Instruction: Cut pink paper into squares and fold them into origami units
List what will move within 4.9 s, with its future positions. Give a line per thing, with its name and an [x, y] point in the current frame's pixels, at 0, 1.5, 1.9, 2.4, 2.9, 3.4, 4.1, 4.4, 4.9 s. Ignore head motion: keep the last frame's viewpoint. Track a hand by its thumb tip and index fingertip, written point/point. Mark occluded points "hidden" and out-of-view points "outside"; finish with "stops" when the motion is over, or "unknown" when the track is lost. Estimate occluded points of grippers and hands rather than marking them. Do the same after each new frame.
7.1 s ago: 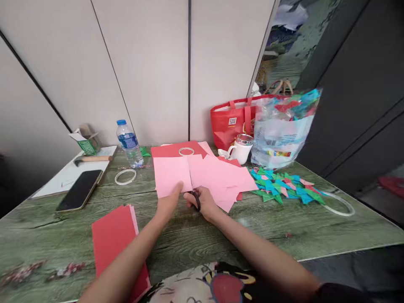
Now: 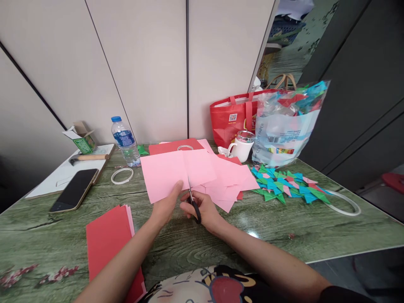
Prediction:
black-handled scissors: [194, 203] [195, 201] [195, 201] [195, 199] [197, 196] [203, 188] [207, 188] [204, 189] [208, 183]
pink paper sheet: [169, 174] [172, 175] [172, 176] [172, 176] [172, 176] [183, 176] [196, 172] [196, 172] hidden
pink paper sheet: hidden hidden hidden hidden hidden hidden [170, 177] [171, 178] [182, 177]
right hand: [181, 205]/[182, 202] [182, 203]/[185, 199] [182, 201]/[185, 202] [182, 200]/[185, 198] [186, 195]/[189, 197] [193, 187]/[196, 186] [200, 181]/[202, 182] [195, 184]/[198, 184] [206, 176]/[203, 176]

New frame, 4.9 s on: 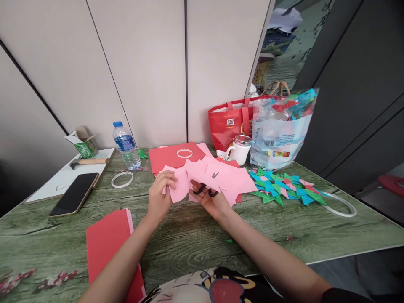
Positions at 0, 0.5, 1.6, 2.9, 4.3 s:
black-handled scissors: [207, 186] [220, 182] [215, 180] [189, 206] [189, 205]
pink paper sheet: [182, 180] [183, 177] [161, 167] [166, 173] [168, 175]
left hand: [171, 183]/[174, 189] [160, 180]/[161, 184] [168, 176]/[166, 173] [181, 180]/[178, 181] [178, 184]/[179, 187]
right hand: [206, 179]/[202, 179] [212, 174]/[207, 171] [203, 180]/[205, 174] [177, 215]/[176, 206] [178, 218]/[178, 204]

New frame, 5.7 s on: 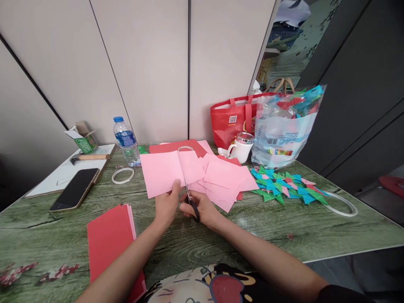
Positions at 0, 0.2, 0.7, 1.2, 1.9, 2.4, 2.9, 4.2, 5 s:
left hand: [179, 181]/[178, 179] [178, 181]/[177, 179] [179, 181]/[180, 181] [181, 181]/[182, 184] [181, 182]/[181, 183] [181, 183]/[181, 181] [181, 183]/[183, 185] [182, 184]/[186, 189] [183, 184]/[185, 189]

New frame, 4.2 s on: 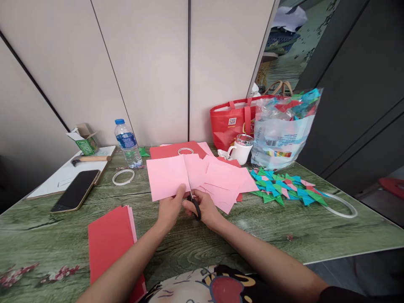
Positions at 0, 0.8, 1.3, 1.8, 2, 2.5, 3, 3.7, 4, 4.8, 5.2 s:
black-handled scissors: [194, 201] [194, 201] [195, 200] [195, 199] [195, 199] [203, 195] [211, 183] [214, 185] [197, 196] [193, 202] [193, 203]
pink paper sheet: [172, 177] [172, 177] [174, 177] [175, 177] [175, 177] [159, 160] [185, 204] [181, 177] [159, 169] [168, 172] [168, 173]
left hand: [183, 185]/[186, 190] [183, 185]/[186, 190] [185, 187]/[186, 193] [186, 187]/[187, 193] [186, 187]/[187, 191] [165, 174]/[166, 179] [177, 176]/[184, 181] [186, 182]/[181, 172] [168, 172]/[158, 164] [181, 180]/[175, 174] [181, 181]/[175, 175]
right hand: [181, 205]/[183, 198] [182, 203]/[185, 201] [183, 202]/[186, 199] [183, 200]/[187, 200] [184, 199]/[187, 201] [193, 193]/[197, 184] [200, 182]/[203, 173] [201, 183]/[207, 179] [186, 201]/[185, 196] [183, 209]/[178, 201] [182, 211]/[179, 202]

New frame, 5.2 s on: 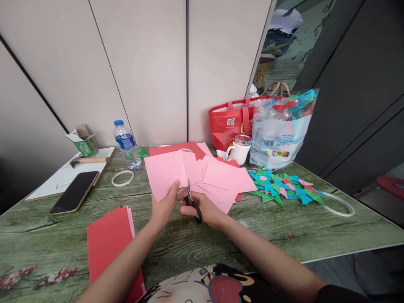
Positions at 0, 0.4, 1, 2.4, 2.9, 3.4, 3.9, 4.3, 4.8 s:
pink paper sheet: [167, 173] [167, 173] [167, 174] [170, 175] [170, 175] [171, 174] [172, 175] [173, 175] [176, 176]
left hand: [180, 181]/[174, 176] [179, 181]/[173, 178] [179, 181]/[173, 176] [179, 182]/[172, 177] [180, 182]/[174, 178] [182, 184]/[179, 182] stops
right hand: [181, 211]/[178, 203] [181, 212]/[177, 201] [181, 207]/[180, 202] [182, 204]/[180, 199] [182, 202]/[182, 200] stops

